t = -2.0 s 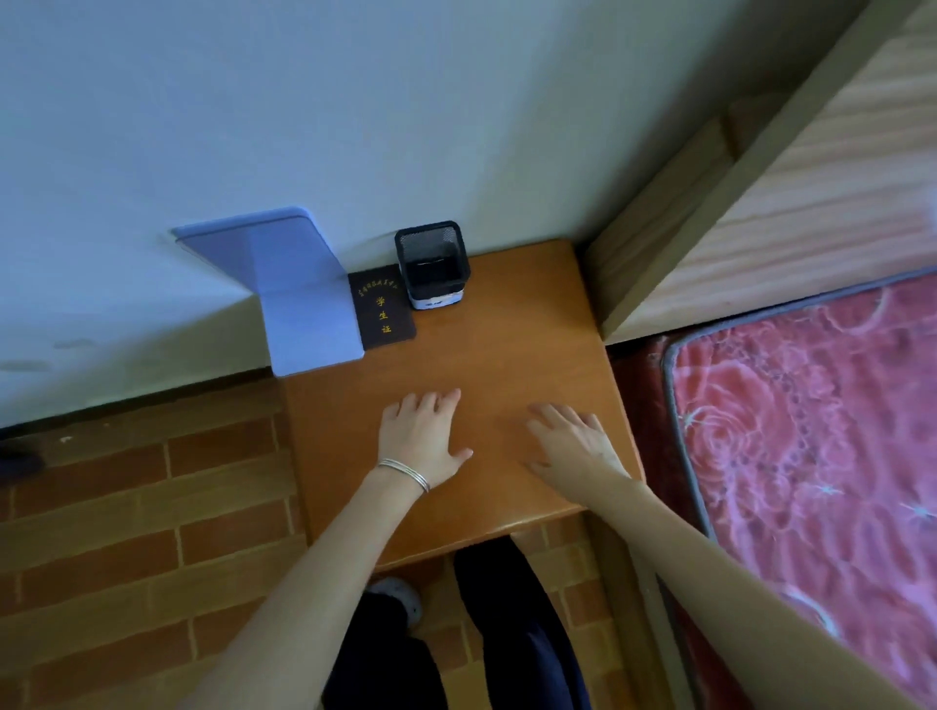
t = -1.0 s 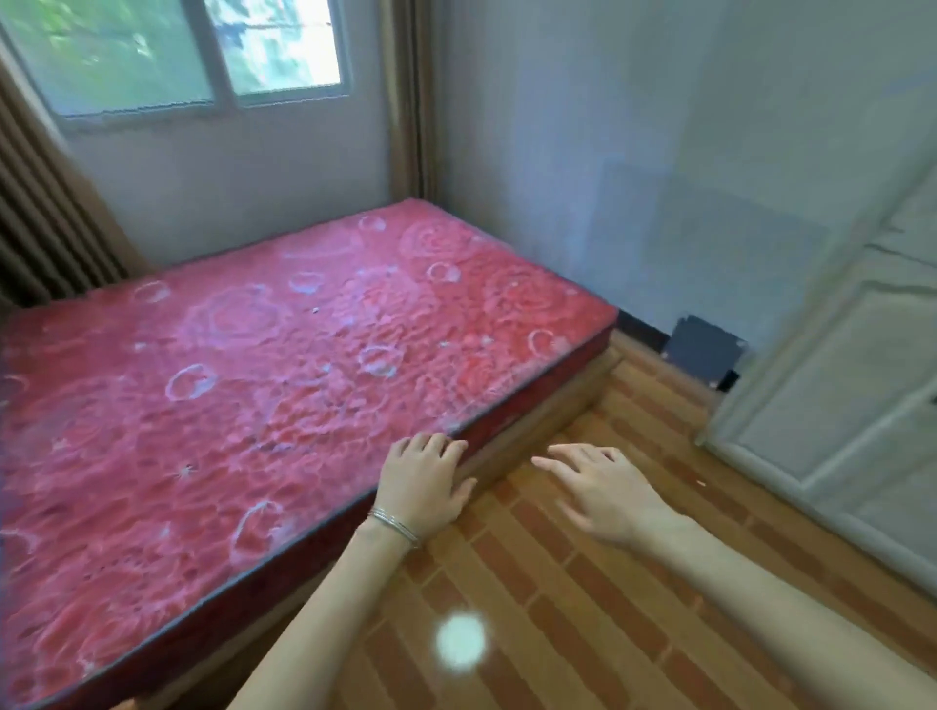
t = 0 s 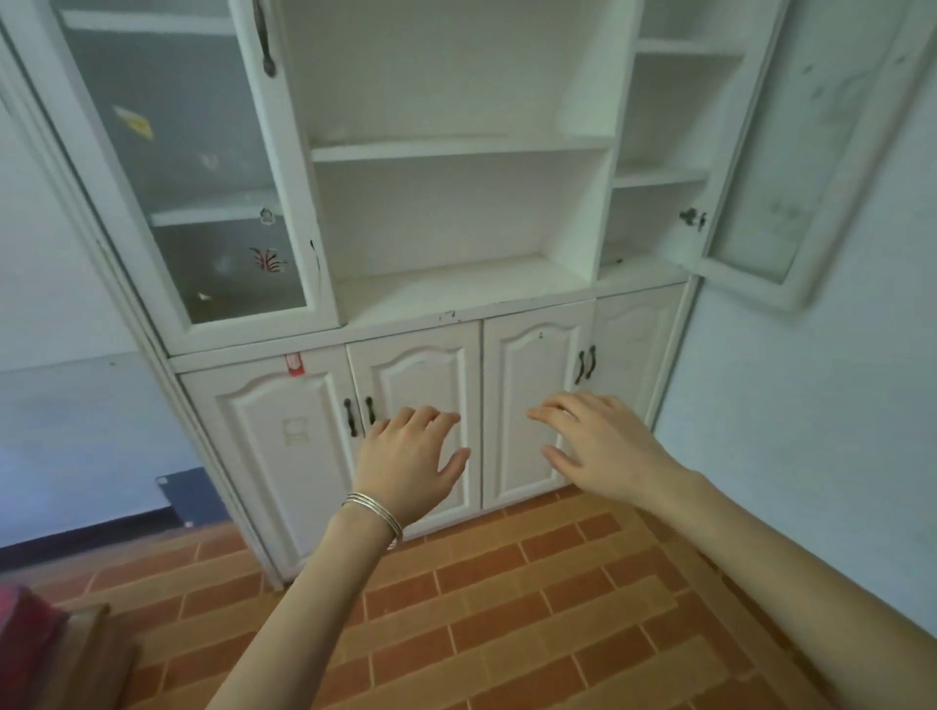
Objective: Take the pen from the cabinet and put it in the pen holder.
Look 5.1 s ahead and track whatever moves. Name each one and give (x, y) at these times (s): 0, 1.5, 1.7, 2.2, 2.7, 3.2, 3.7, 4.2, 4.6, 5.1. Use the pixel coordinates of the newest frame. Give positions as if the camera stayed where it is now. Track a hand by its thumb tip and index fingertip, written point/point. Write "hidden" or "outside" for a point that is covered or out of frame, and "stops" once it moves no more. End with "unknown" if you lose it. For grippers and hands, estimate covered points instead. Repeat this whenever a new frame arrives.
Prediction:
white pen with black band: (615, 262) (615, 262) (615, 262) (615, 262) (613, 259) (617, 260) (633, 277) (618, 341) (573, 444) (466, 675)
left hand: (466, 446)/(455, 414) (653, 296)/(644, 298) (642, 279)/(635, 284) (632, 268)/(627, 271) (620, 277)/(616, 268) (621, 281)/(617, 269) (627, 292)/(610, 280) (618, 366)/(615, 377) (643, 512)/(630, 540) outside
right hand: (541, 442)/(526, 406) (686, 302)/(679, 298) (669, 276)/(660, 269) (648, 258)/(639, 252) (627, 255)/(618, 256) (626, 265)/(623, 262) (636, 275)/(635, 273) (620, 331)/(618, 326) (579, 429)/(576, 425) (481, 650)/(468, 649)

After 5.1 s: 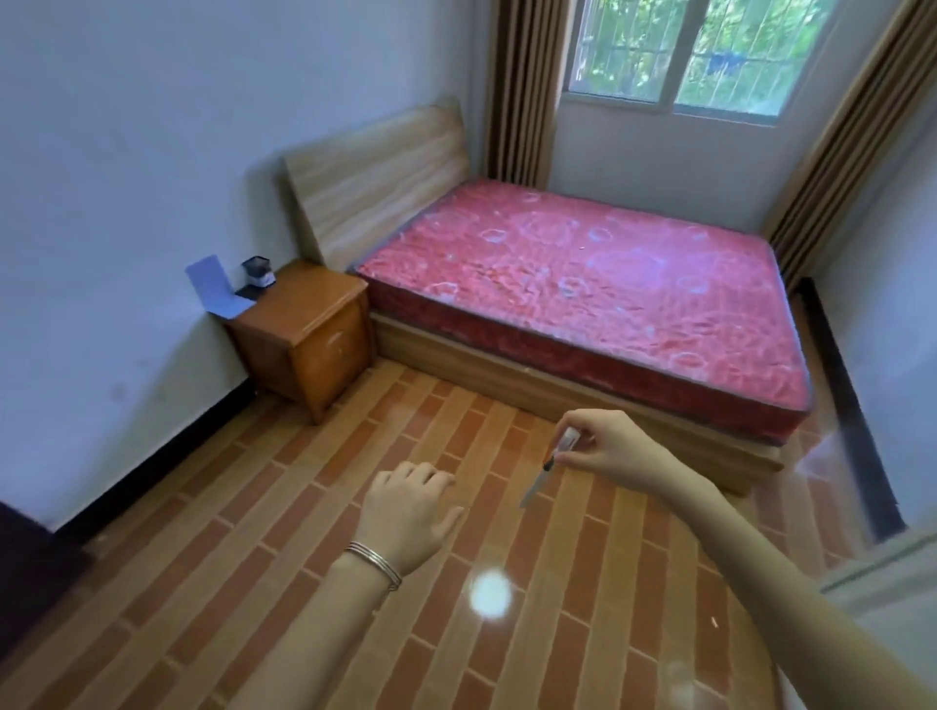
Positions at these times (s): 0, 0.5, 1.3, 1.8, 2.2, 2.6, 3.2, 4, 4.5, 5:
white pen with black band: (549, 466) (431, 366) (346, 250) (314, 216) (274, 216) (255, 215) (256, 245) (263, 256) stops
left hand: (463, 507)/(454, 483) (371, 385)/(367, 375) (314, 257)/(313, 251) (285, 224)/(281, 221) (245, 216)/(242, 216) (238, 218)/(234, 217) (245, 239)/(238, 239) (246, 232)/(238, 232) (274, 189)/(273, 195) (333, 174)/(341, 174)
right hand: (553, 457)/(559, 449) (427, 351)/(432, 349) (346, 234)/(347, 232) (312, 200)/(313, 199) (272, 199)/(271, 201) (257, 201)/(256, 203) (258, 231)/(258, 236) (267, 229)/(260, 225) (302, 188)/(298, 177) (363, 187)/(372, 177)

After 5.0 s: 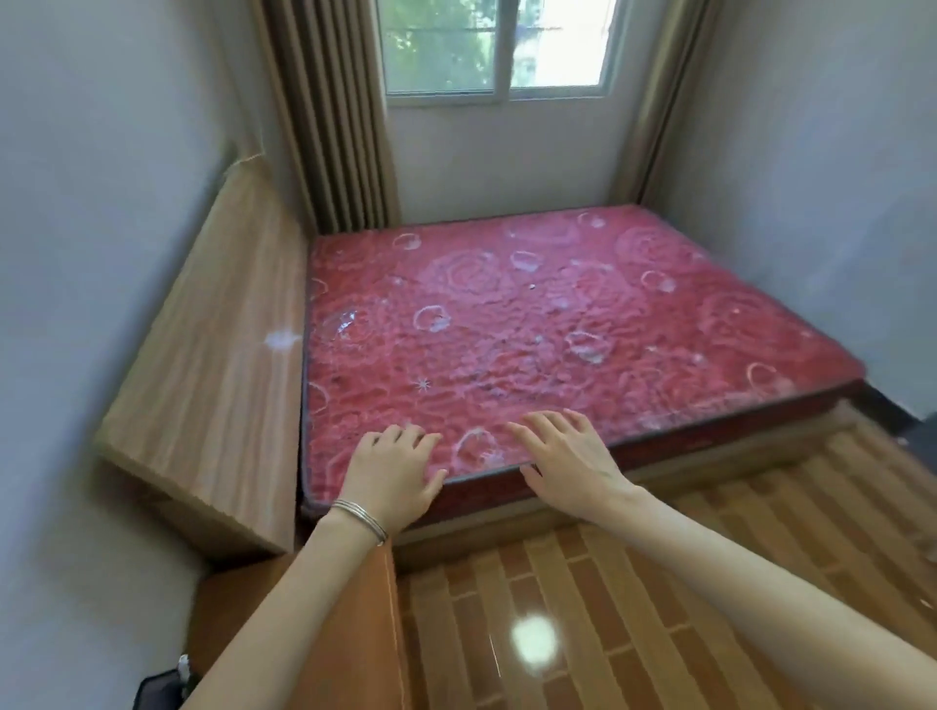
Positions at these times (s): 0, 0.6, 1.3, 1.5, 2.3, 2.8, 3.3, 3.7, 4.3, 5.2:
left hand: (439, 481)/(428, 455) outside unknown
right hand: (528, 468)/(513, 426) outside unknown

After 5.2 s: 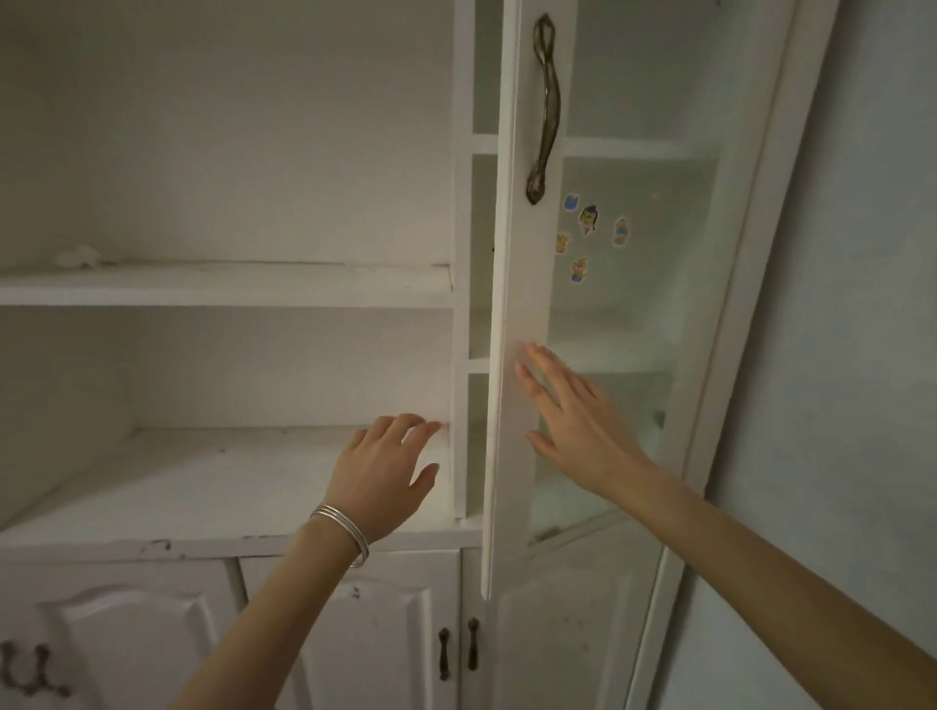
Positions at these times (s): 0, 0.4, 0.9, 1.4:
white-framed glass cabinet door with cartoon stickers: (622, 266) (609, 257) (605, 259) (600, 254)
left hand: (431, 473)/(432, 431) (417, 432)/(421, 399) (450, 402)/(442, 359) (449, 402)/(432, 363)
right hand: (531, 436)/(526, 361) (503, 419)/(496, 343) (492, 362)/(492, 287) (493, 354)/(489, 271)

